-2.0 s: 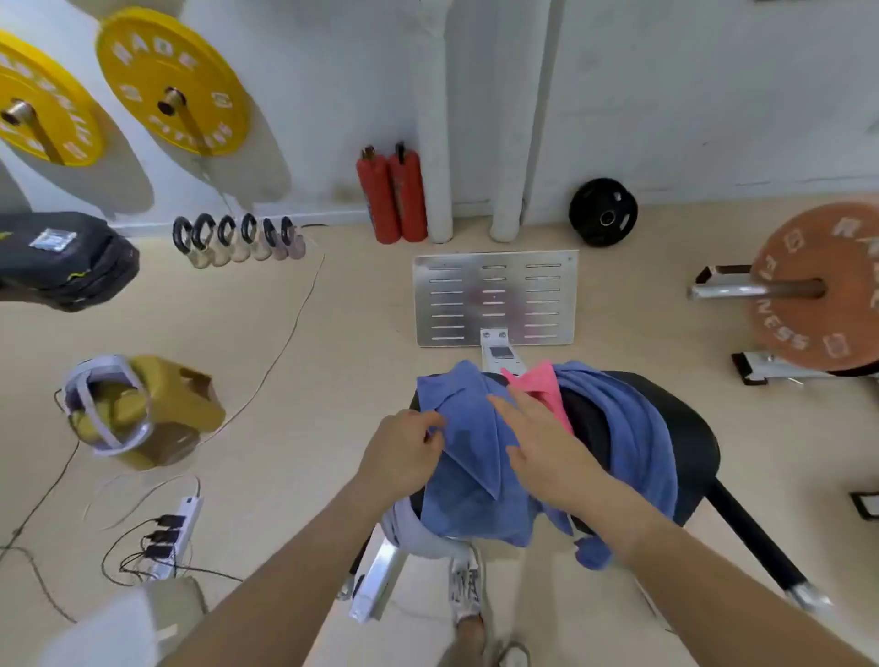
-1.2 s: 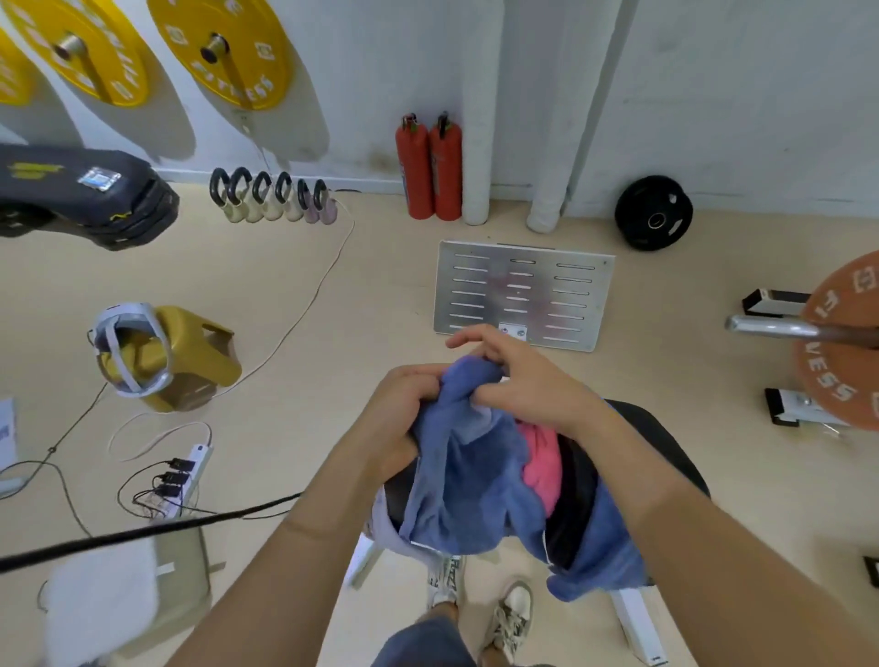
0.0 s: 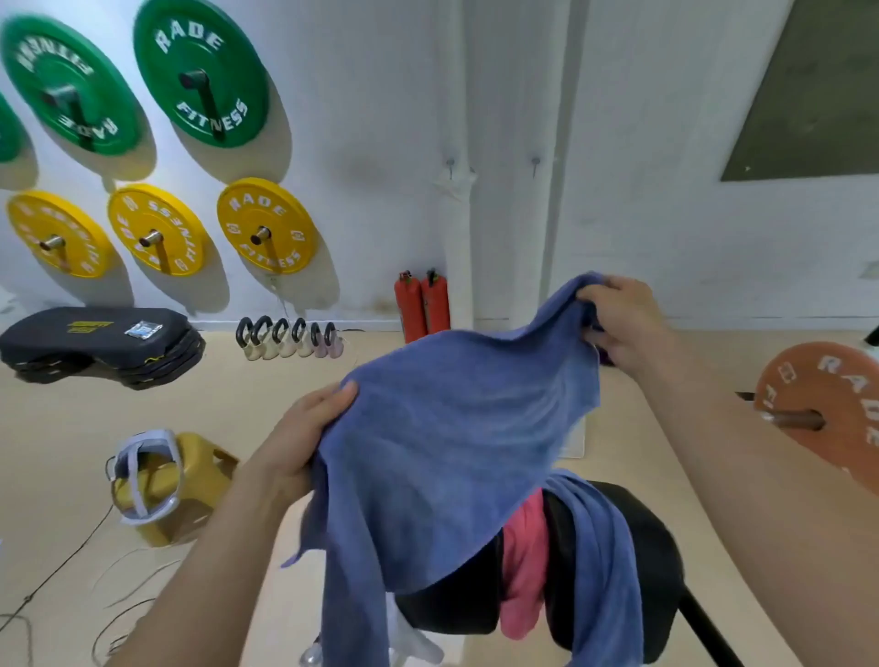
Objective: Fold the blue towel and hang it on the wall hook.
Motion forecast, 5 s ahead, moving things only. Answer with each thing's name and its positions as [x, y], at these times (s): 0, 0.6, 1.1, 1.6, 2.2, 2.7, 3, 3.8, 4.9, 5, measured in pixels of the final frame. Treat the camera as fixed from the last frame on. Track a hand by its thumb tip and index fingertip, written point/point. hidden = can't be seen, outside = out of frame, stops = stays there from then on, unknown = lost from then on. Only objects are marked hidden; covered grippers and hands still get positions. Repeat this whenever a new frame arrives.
blue towel: [439, 447] [462, 314] [486, 508] [484, 505] [460, 486] [455, 487] [453, 486] [413, 456] [390, 453] [389, 455]
left hand: [364, 384]/[385, 397] [349, 321]/[369, 307] [408, 550]/[411, 564] [388, 533]/[387, 533] [416, 494]/[406, 510] [468, 567]/[459, 574] [400, 495]/[398, 511] [417, 388]/[421, 394] [394, 365]/[402, 336] [391, 366]/[399, 353]
right hand: [582, 297]/[582, 293] [631, 335]/[628, 318] [582, 518]/[593, 530] [575, 499]/[580, 489] [475, 514]/[468, 529] [445, 523]/[441, 529] [448, 533]/[446, 524] [430, 385]/[425, 383] [398, 362]/[382, 355] [394, 364]/[380, 356]

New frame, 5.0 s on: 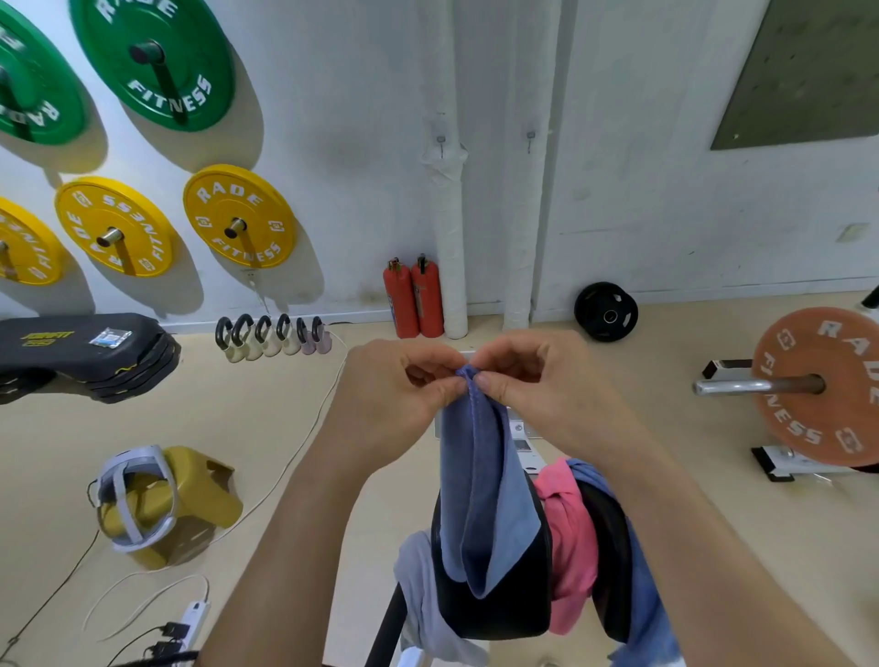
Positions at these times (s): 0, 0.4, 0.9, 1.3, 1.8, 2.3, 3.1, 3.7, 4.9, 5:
blue towel: [483, 488] [429, 431] [445, 427] [478, 363] [483, 481] [470, 521] [488, 505] [487, 492] outside outside
left hand: [463, 379]/[480, 365] [314, 327]/[314, 310] [335, 385]/[345, 375] [365, 329]/[371, 321] [394, 496]/[407, 491] [406, 571]/[416, 563] [413, 509]/[429, 506] [415, 516]/[431, 511] outside outside
right hand: [471, 378]/[463, 372] [566, 440]/[551, 430] [591, 382]/[573, 382] [574, 314]/[556, 290] [593, 516]/[577, 503] [436, 601]/[432, 548] [572, 549]/[564, 559] [531, 441]/[538, 444] outside outside

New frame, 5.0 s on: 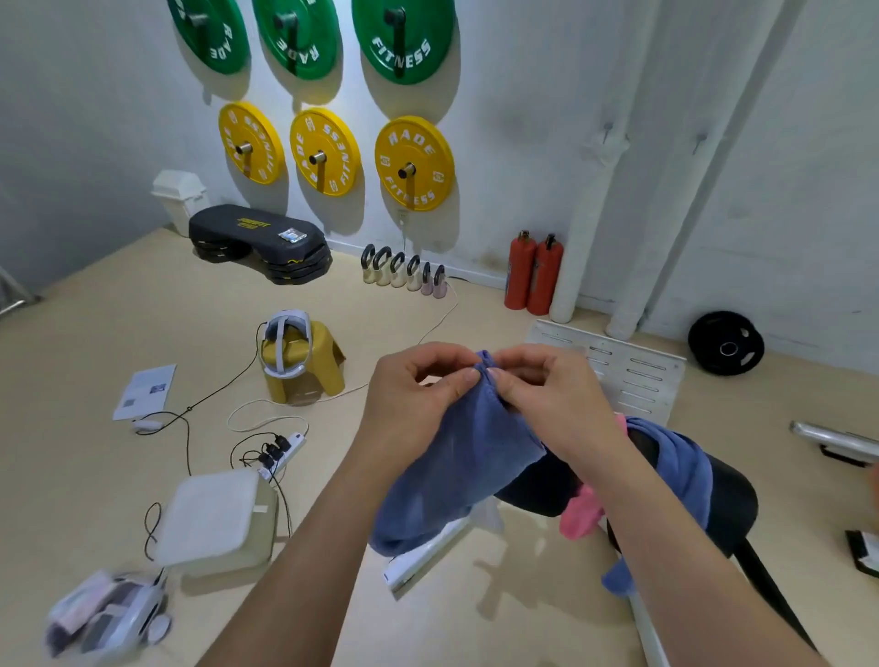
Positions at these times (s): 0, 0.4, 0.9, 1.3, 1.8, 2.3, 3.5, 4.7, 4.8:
blue towel: [460, 461] [483, 403] [347, 305] [351, 250] [445, 255] [495, 256] [536, 392] [531, 384] [530, 386]
left hand: [473, 372]/[482, 363] [459, 315]/[468, 303] [366, 234]/[369, 222] [362, 188]/[364, 177] [429, 194]/[434, 183] [482, 207]/[483, 205] [484, 399]/[492, 403] [516, 383]/[521, 394] [517, 378]/[520, 388]
right hand: [481, 370]/[477, 368] [473, 316]/[462, 309] [387, 272]/[384, 257] [369, 250]/[392, 200] [484, 223]/[505, 241] [540, 236]/[541, 228] [556, 462]/[545, 430] [565, 401]/[567, 400] [562, 393]/[565, 396]

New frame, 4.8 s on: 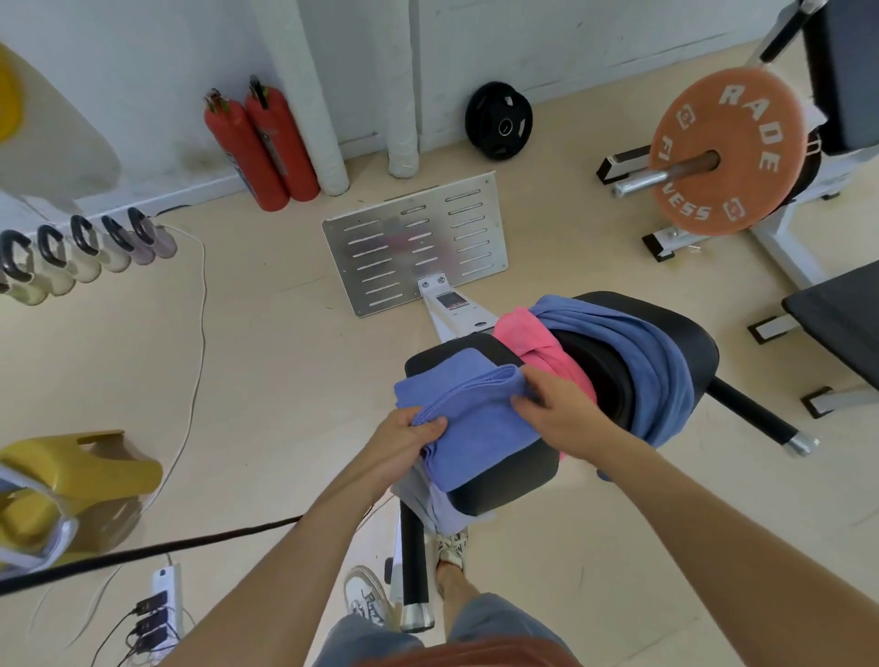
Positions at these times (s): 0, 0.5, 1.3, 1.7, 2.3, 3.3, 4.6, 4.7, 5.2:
blue towel: [470, 415] [476, 421] [478, 426] [474, 431] [322, 430] outside outside outside outside
left hand: [443, 415]/[452, 419] [435, 373]/[434, 393] [435, 382]/[429, 390] [425, 405]/[430, 394] [175, 464]/[196, 397] outside outside outside outside
right hand: [516, 397]/[528, 404] [500, 367]/[506, 366] [494, 355]/[506, 352] [489, 396]/[484, 380] [197, 464]/[198, 435] unknown

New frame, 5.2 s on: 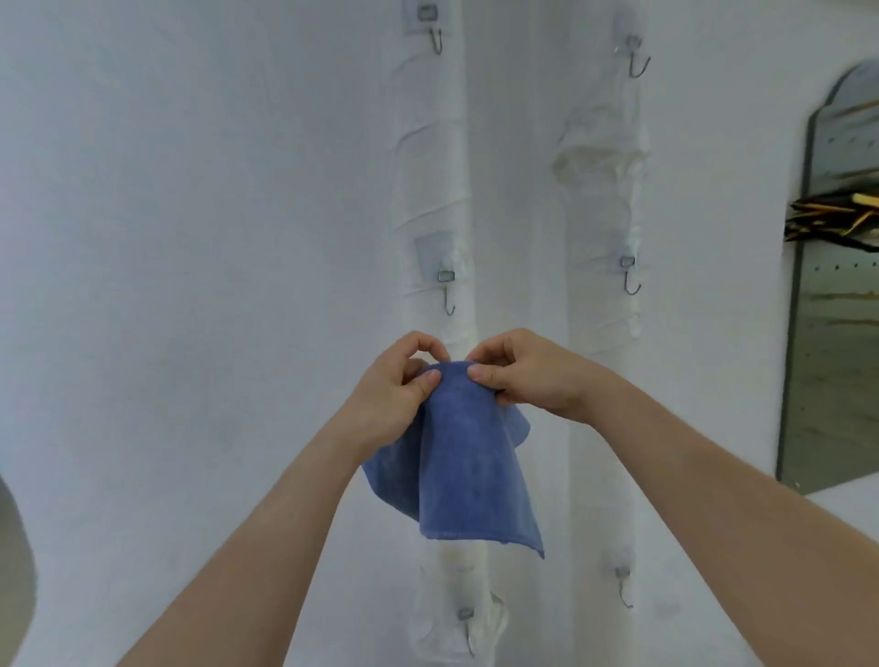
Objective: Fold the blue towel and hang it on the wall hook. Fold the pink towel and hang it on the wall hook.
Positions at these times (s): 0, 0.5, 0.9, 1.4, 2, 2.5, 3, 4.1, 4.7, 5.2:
blue towel: [460, 461] [449, 362] [475, 395] [464, 383] [449, 373] [449, 373] hidden hidden hidden hidden
left hand: [434, 373]/[447, 367] [439, 291]/[451, 282] [440, 320]/[447, 305] [435, 354]/[446, 308] [526, 542]/[546, 537] outside unknown
right hand: [469, 371]/[460, 380] [459, 285]/[465, 284] [470, 299]/[462, 318] [480, 319]/[474, 305] [547, 518]/[530, 535] outside unknown

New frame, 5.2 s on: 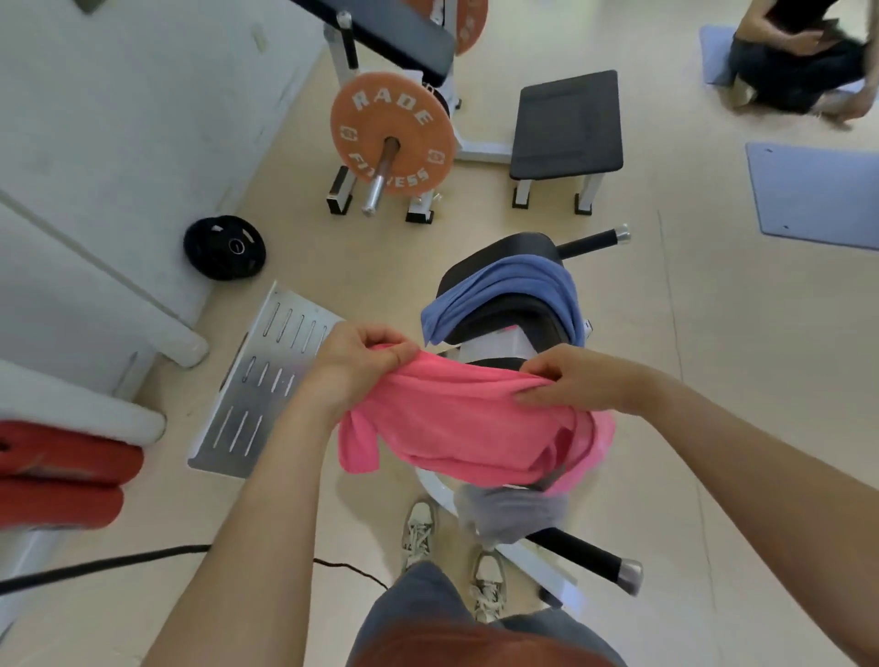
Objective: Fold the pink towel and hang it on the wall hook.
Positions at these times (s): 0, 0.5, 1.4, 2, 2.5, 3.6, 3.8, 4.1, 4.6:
pink towel: [467, 424] [432, 331] [492, 415] [498, 425] [381, 473] outside outside [475, 492] [563, 450]
left hand: [415, 345]/[416, 346] [300, 285]/[322, 250] [408, 413]/[410, 429] [434, 465]/[474, 460] [355, 422]/[376, 431] [441, 551]/[434, 518] [410, 512]/[420, 505] [219, 548]/[220, 539] [439, 345]/[457, 329]
right hand: [516, 400]/[533, 406] [621, 292]/[612, 278] [546, 477]/[522, 480] [488, 453]/[443, 429] [373, 443]/[375, 453] [435, 538]/[447, 532] [432, 507]/[434, 505] [463, 313]/[465, 324] [466, 365]/[471, 372]

